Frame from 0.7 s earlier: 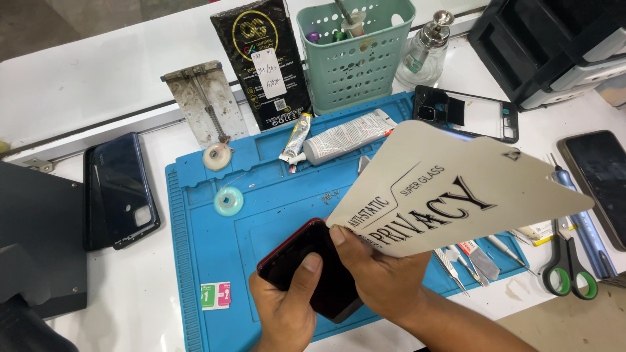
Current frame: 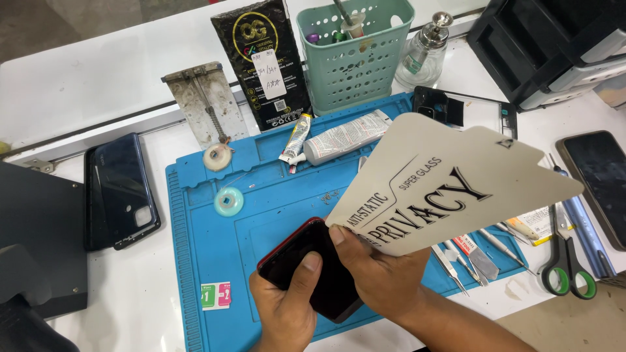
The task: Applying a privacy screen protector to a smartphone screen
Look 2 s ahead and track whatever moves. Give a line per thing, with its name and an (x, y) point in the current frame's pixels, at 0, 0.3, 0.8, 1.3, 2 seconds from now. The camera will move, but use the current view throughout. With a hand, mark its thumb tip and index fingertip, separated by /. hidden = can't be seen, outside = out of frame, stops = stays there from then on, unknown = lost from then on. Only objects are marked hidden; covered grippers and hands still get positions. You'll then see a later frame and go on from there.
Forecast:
white privacy screen protector sheet: (442, 184) (444, 181) (441, 176) (436, 190) (404, 220)
left hand: (314, 256)/(323, 244) (315, 256)/(322, 239) (314, 255)/(322, 242) (315, 254)/(325, 246) (314, 253)/(320, 256)
right hand: (337, 226)/(351, 211) (338, 226)/(351, 212) (336, 226)/(350, 210) (337, 225)/(343, 218) (334, 225)/(335, 216)

